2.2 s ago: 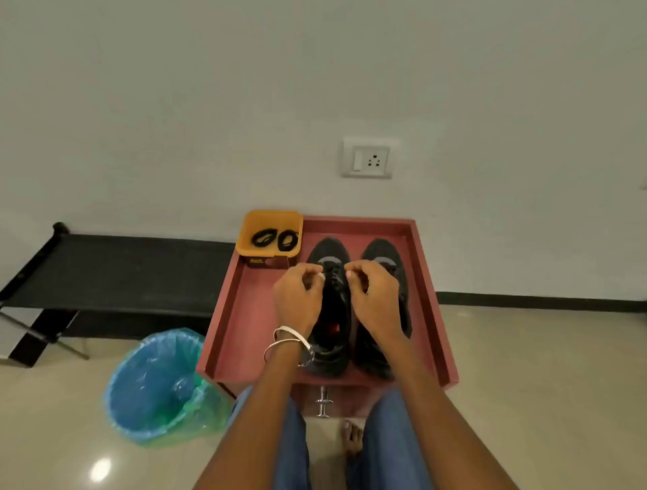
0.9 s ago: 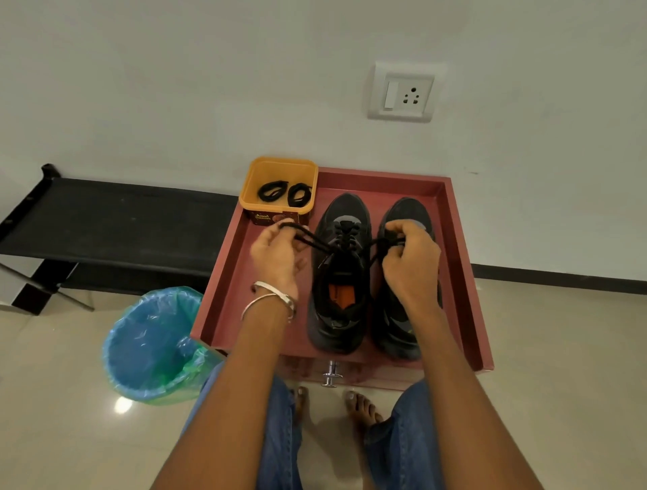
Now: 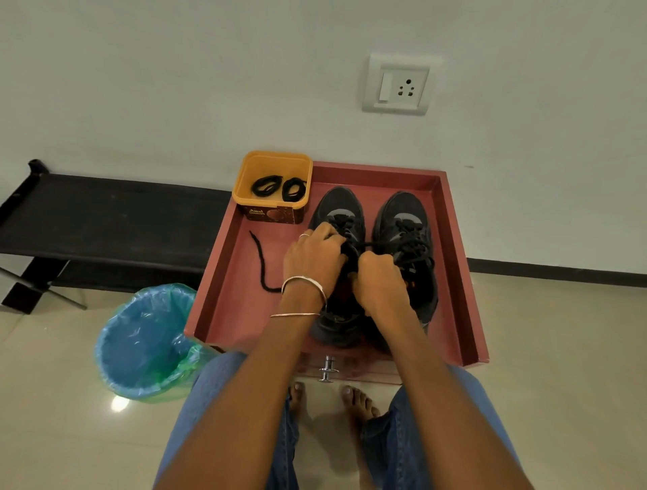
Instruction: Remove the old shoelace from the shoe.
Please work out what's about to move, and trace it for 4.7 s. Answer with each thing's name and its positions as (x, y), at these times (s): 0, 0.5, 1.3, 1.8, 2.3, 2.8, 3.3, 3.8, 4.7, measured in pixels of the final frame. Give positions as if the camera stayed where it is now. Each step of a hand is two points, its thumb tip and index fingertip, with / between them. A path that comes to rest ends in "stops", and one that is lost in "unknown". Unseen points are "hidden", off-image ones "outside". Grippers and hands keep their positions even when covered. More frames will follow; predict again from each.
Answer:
old black shoelace: (349, 248) (349, 249) (340, 234) (341, 234) (346, 239) (334, 233) (325, 240) (348, 241) (327, 239)
left hand: (343, 248)/(341, 233) (346, 253)/(344, 240) (338, 240)/(330, 213) (328, 221)/(333, 223) (349, 246)/(346, 229) (318, 221)/(325, 221) (294, 197)/(300, 199) (347, 244)/(345, 241) (313, 228)/(307, 230)
right hand: (357, 270)/(365, 267) (360, 268)/(363, 266) (365, 269)/(365, 266) (365, 270)/(365, 267) (364, 266)/(365, 264) (367, 272)/(362, 270) (368, 271)/(361, 273) (362, 269)/(360, 268) (357, 251)/(365, 243)

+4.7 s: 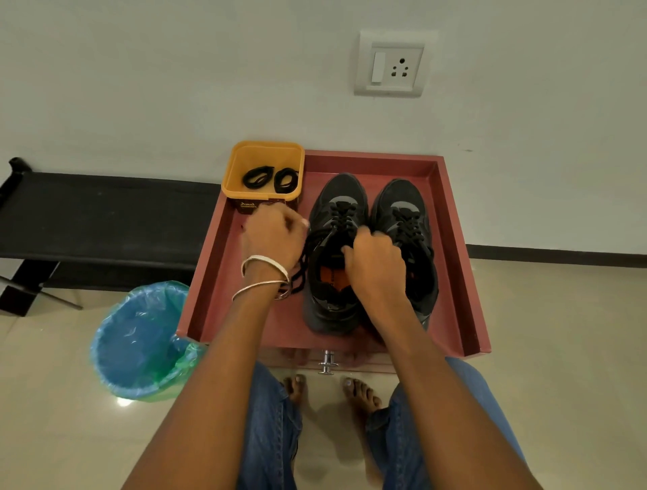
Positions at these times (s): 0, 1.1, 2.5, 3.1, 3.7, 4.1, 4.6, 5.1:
old black shoelace: (321, 231) (338, 227) (326, 230) (334, 218) (331, 222) (333, 220) (337, 224) (343, 220)
left hand: (306, 220)/(301, 222) (319, 252)/(308, 254) (316, 255)/(308, 252) (315, 254)/(309, 250) (311, 258)/(305, 253) (325, 252)/(304, 250) (332, 226)/(336, 213) (329, 217)/(329, 215)
right hand: (353, 243)/(362, 235) (368, 228)/(366, 219) (337, 231)/(333, 228) (342, 210)/(344, 201) (360, 214)/(350, 219) (363, 211)/(370, 199) (344, 235)/(353, 230) (347, 241)/(353, 248)

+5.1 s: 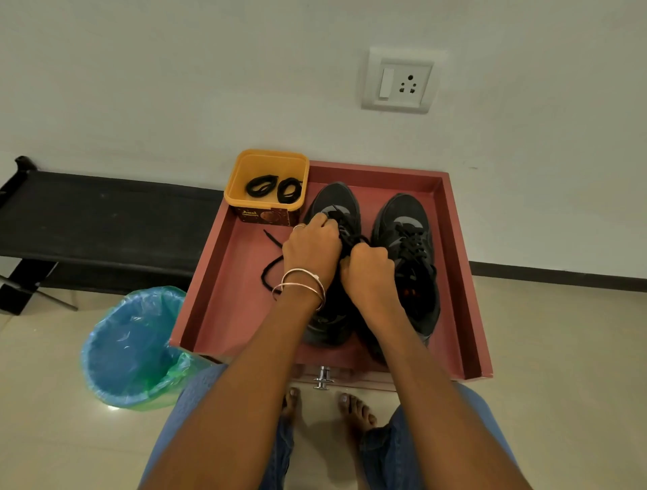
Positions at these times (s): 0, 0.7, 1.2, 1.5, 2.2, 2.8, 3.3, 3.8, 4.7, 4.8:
old black shoelace: (345, 233) (329, 232) (345, 234) (344, 232) (321, 235) (346, 234) (313, 235) (346, 231) stops
left hand: (331, 229)/(330, 227) (311, 232)/(317, 212) (332, 231)/(332, 233) (337, 236)/(332, 241) (299, 210)/(294, 200) (336, 234)/(331, 236) (279, 188)/(282, 193) (339, 233)/(336, 233) (335, 242)/(342, 230) (336, 238)/(338, 226)
right hand: (348, 254)/(354, 262) (356, 265)/(354, 261) stops

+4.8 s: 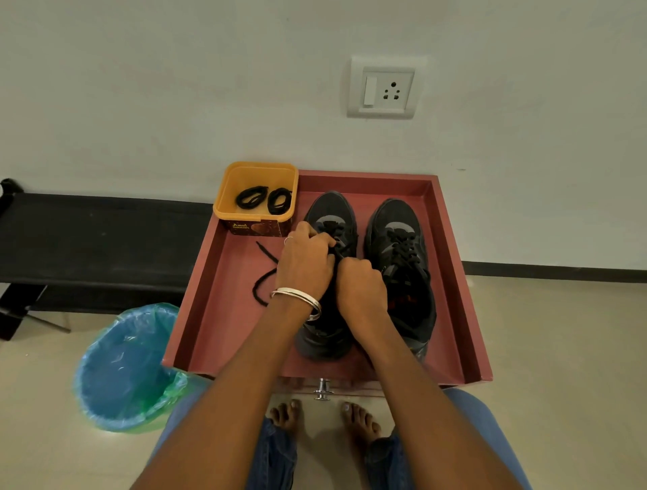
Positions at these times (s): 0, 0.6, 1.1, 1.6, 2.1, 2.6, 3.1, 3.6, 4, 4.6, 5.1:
old black shoelace: (337, 240) (315, 241) (317, 244) (314, 244) (325, 243) (317, 245) (329, 241) (319, 243) (333, 239) (318, 241) (318, 241)
left hand: (328, 248)/(330, 235) (286, 234)/(288, 233) (312, 254)/(297, 246) (314, 258)/(300, 263) (313, 256)/(301, 265) (315, 265)/(301, 264) (308, 266)/(301, 265) (312, 266)/(301, 264) (306, 269)/(298, 268) stops
right hand: (349, 271)/(345, 273) (353, 272)/(350, 273) (335, 252)/(341, 225) (335, 265)/(335, 253) (351, 233)/(347, 243) (328, 243)/(330, 237) (370, 220)/(366, 230) (332, 245)/(331, 241) (376, 215)/(377, 222) (325, 249)/(328, 245) (331, 240)/(335, 236)

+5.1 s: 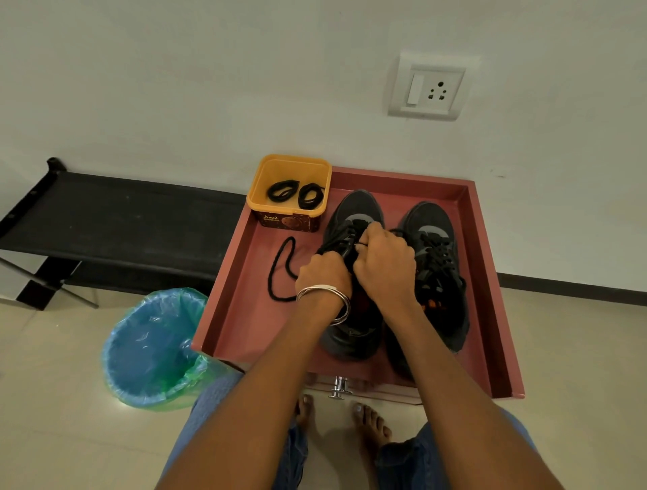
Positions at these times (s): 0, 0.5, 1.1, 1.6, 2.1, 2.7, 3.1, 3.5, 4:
old black shoelace: (351, 239) (369, 233) (353, 237) (360, 238) (349, 237) (362, 238) (363, 233) (366, 239) (370, 236)
left hand: (336, 265)/(329, 264) (335, 266)/(329, 265) (336, 264)/(331, 263) (336, 264)/(329, 261) (340, 261)/(329, 262) (335, 261)/(325, 261) (359, 263)/(330, 270) (361, 235)/(366, 227) (359, 237)/(356, 235)
right hand: (364, 239)/(368, 235) (402, 217)/(405, 213) (359, 240)/(364, 234) (402, 234)/(397, 238) (358, 251)/(353, 233) (399, 220)/(400, 231) (397, 219)/(410, 212) (367, 266)/(380, 262) (381, 262)/(385, 265)

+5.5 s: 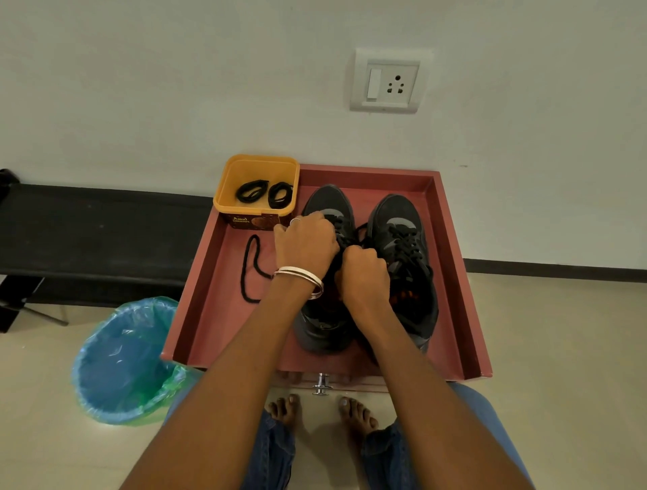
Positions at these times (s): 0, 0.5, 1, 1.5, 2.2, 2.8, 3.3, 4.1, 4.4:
old black shoelace: (339, 234) (313, 232) (338, 236) (319, 234) (337, 233) (329, 230) (318, 227) (331, 234) (325, 236)
left hand: (330, 230)/(326, 232) (275, 225)/(281, 230) (325, 233)/(324, 229) (310, 219)/(314, 224) (336, 232)/(334, 227) (322, 226)/(324, 237) (311, 207)/(307, 206) (320, 229)/(322, 246) (308, 236)/(320, 241)

